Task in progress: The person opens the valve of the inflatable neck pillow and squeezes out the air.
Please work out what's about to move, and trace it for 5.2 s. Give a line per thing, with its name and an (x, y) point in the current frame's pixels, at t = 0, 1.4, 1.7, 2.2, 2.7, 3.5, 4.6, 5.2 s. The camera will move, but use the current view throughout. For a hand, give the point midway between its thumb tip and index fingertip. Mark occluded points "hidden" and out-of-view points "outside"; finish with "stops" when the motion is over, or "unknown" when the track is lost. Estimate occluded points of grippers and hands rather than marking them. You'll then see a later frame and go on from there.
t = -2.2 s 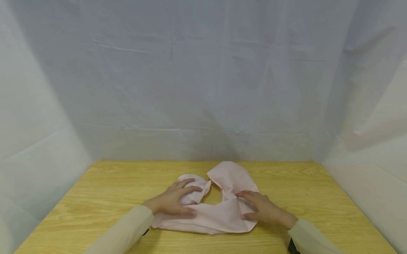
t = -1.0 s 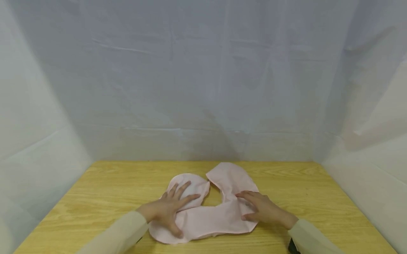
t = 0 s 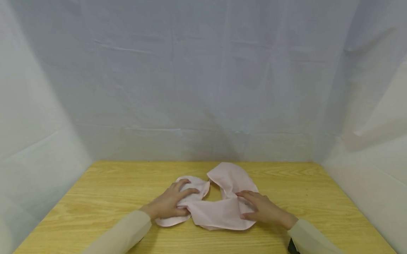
left hand: (190, 200) (193, 199) (193, 199) (195, 200) (197, 200) (201, 195) (206, 194) (208, 193)

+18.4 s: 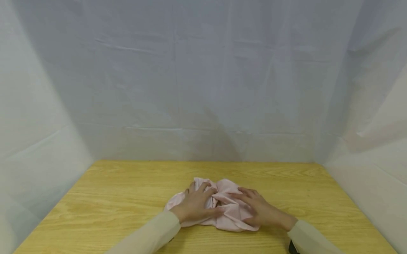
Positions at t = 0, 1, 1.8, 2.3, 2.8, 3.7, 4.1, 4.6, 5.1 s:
left hand: (215, 197) (213, 197) (214, 198) (213, 203) (213, 203) (207, 203) (207, 202) (205, 202) (203, 202)

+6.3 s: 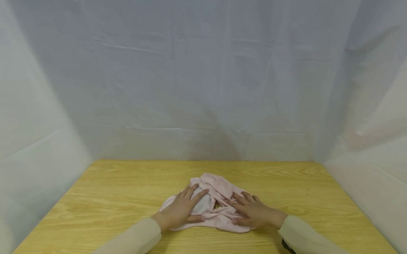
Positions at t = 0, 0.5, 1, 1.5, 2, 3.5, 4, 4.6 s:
left hand: (202, 201) (200, 199) (199, 197) (201, 201) (201, 201) (188, 191) (193, 206) (189, 208)
right hand: (224, 208) (225, 206) (226, 202) (226, 202) (223, 203) (232, 198) (230, 202) (234, 206)

